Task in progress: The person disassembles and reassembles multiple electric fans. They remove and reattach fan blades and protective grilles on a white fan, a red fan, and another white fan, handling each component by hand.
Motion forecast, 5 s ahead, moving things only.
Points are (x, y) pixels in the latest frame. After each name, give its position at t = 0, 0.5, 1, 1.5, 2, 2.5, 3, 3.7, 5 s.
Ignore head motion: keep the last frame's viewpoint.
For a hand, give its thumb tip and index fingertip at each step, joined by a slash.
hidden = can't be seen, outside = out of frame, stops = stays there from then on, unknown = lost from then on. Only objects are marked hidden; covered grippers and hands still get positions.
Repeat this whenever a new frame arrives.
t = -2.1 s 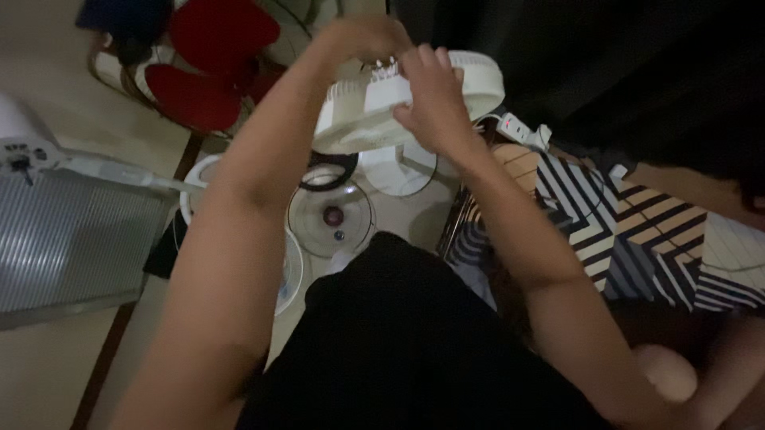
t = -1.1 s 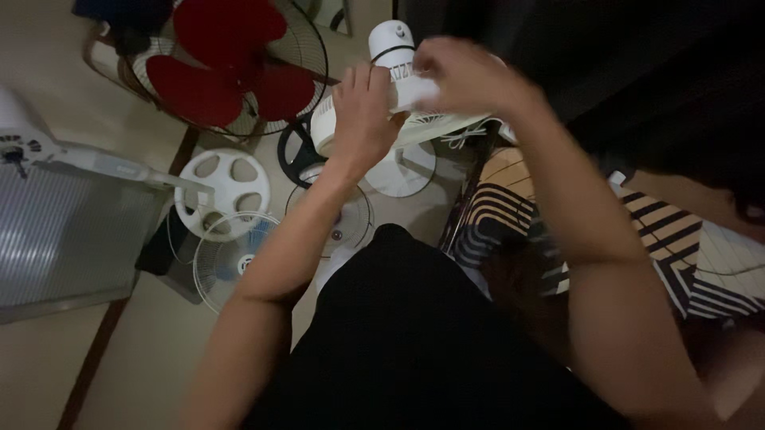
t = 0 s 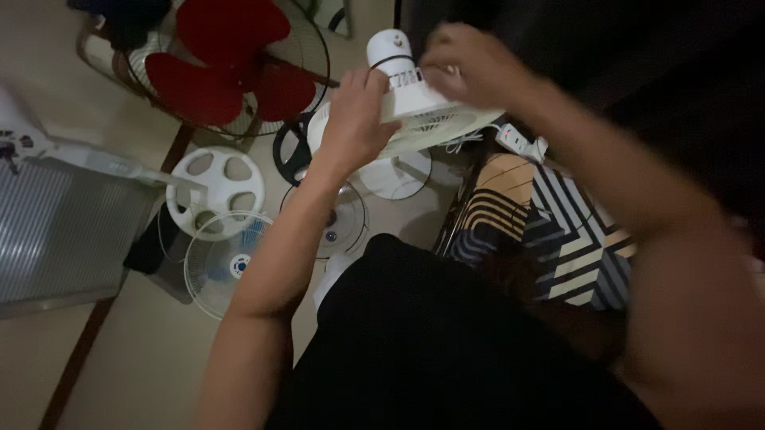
white plastic front fan grille: (406, 122) (409, 119) (409, 124) (408, 134) (416, 134) (419, 112) (411, 106) (415, 125) (447, 144)
white stand fan with rear grille: (399, 81) (402, 77) (408, 79) (404, 86) (405, 86) (399, 69) (387, 58) (396, 74) (446, 86)
left hand: (398, 126)/(387, 86) (391, 126)/(380, 87) (388, 128)/(377, 87) (356, 140)/(327, 113) (342, 146)/(309, 128) (347, 146)/(313, 139) (341, 142)/(317, 136) (333, 149)/(311, 133) (366, 150)/(347, 129)
right hand: (431, 89)/(425, 68) (494, 89)/(497, 72) (522, 88)/(501, 94) (506, 120)/(483, 102) (491, 135)/(465, 104) (468, 141)/(434, 125) (428, 146)/(393, 142) (448, 148)/(415, 137) (560, 104)/(544, 111)

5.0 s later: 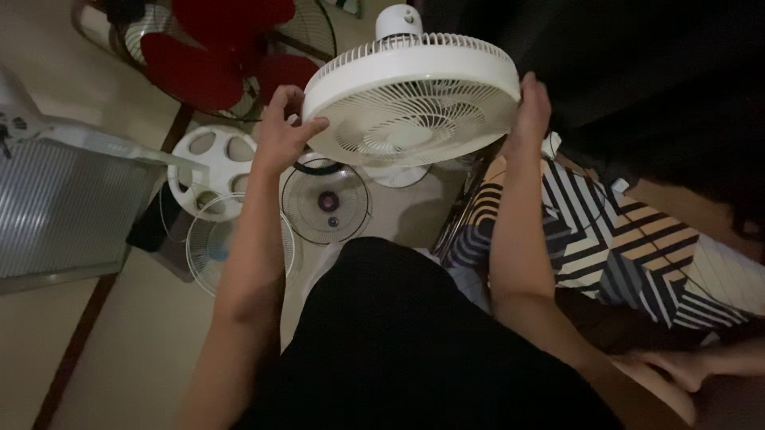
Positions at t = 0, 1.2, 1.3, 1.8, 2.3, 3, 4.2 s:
white plastic front fan grille: (411, 119) (404, 140) (397, 157) (345, 240) (327, 244) (380, 209) (373, 220)
white stand fan with rear grille: (406, 55) (325, 153) stops
left hand: (325, 126)/(303, 103) (336, 166)/(315, 135) (336, 182)/(320, 150) (305, 277)/(301, 260) (294, 282)/(300, 266) (306, 270)/(306, 258) (312, 239)/(316, 235)
right hand: (531, 75)/(515, 83) (406, 114)/(433, 103) (410, 130)/(434, 124) (410, 248)/(412, 267) (363, 284)/(360, 284) (362, 246)/(359, 247) (340, 223)/(336, 224)

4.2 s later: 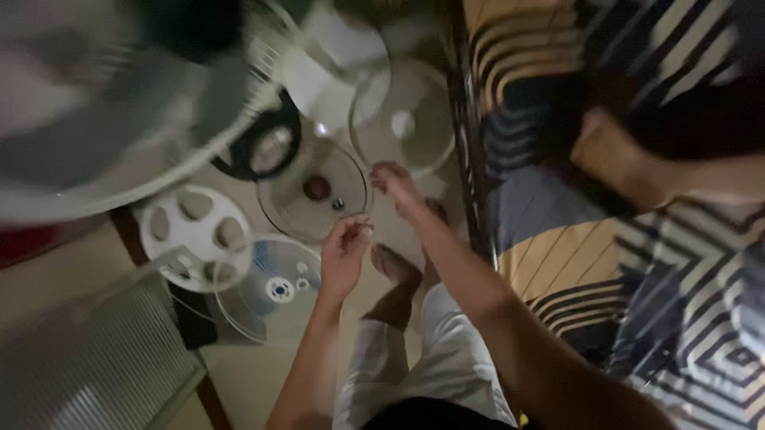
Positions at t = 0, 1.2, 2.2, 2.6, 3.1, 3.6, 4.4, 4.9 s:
gray fan blade: (179, 24) (282, 1) (293, 3) outside outside outside outside outside
black blade cap nut: hidden (301, 91) (315, 94) (322, 86) (323, 86) (334, 99) (322, 104) (311, 108)
left hand: (365, 233)/(366, 221) (282, 209)/(256, 182) (299, 94)/(268, 75) (277, 92)/(264, 74) (274, 88)/(258, 71) (277, 86)/(264, 62) (256, 103)/(246, 92) (252, 100)/(242, 80)
right hand: (381, 167)/(375, 169) (327, 41)/(328, 91) (322, 59)/(312, 61) (342, 45)/(325, 79) (339, 92)/(342, 71) (353, 91)/(356, 48) (364, 59)/(329, 67) (364, 61)/(315, 97)

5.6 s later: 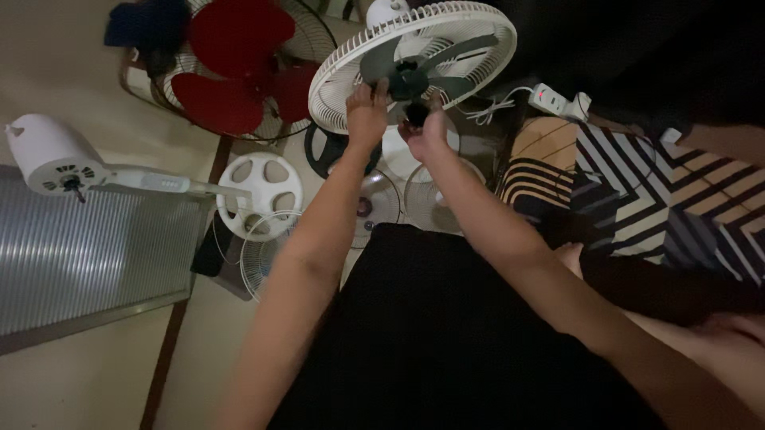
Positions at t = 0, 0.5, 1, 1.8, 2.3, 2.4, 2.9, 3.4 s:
gray fan blade: (408, 81) (410, 80) (405, 84) (417, 92) (416, 99) (415, 104) (398, 177) (409, 208)
black blade cap nut: (416, 113) (427, 102) (425, 102) (440, 104) (434, 108) (434, 115) (438, 193) (450, 206)
left hand: (384, 95)/(386, 80) (382, 100)/(385, 82) (383, 89)/(377, 99) (397, 102)/(387, 106) (399, 96)/(387, 109) (396, 103)/(386, 115) (385, 169)/(380, 174) (389, 207)/(390, 216)
right hand: (437, 94)/(414, 105) (411, 100)/(427, 69) (407, 109)/(416, 81) (422, 107)/(433, 85) (416, 114)/(424, 93) (417, 120)/(426, 97) (434, 177)/(433, 184) (463, 201)/(450, 198)

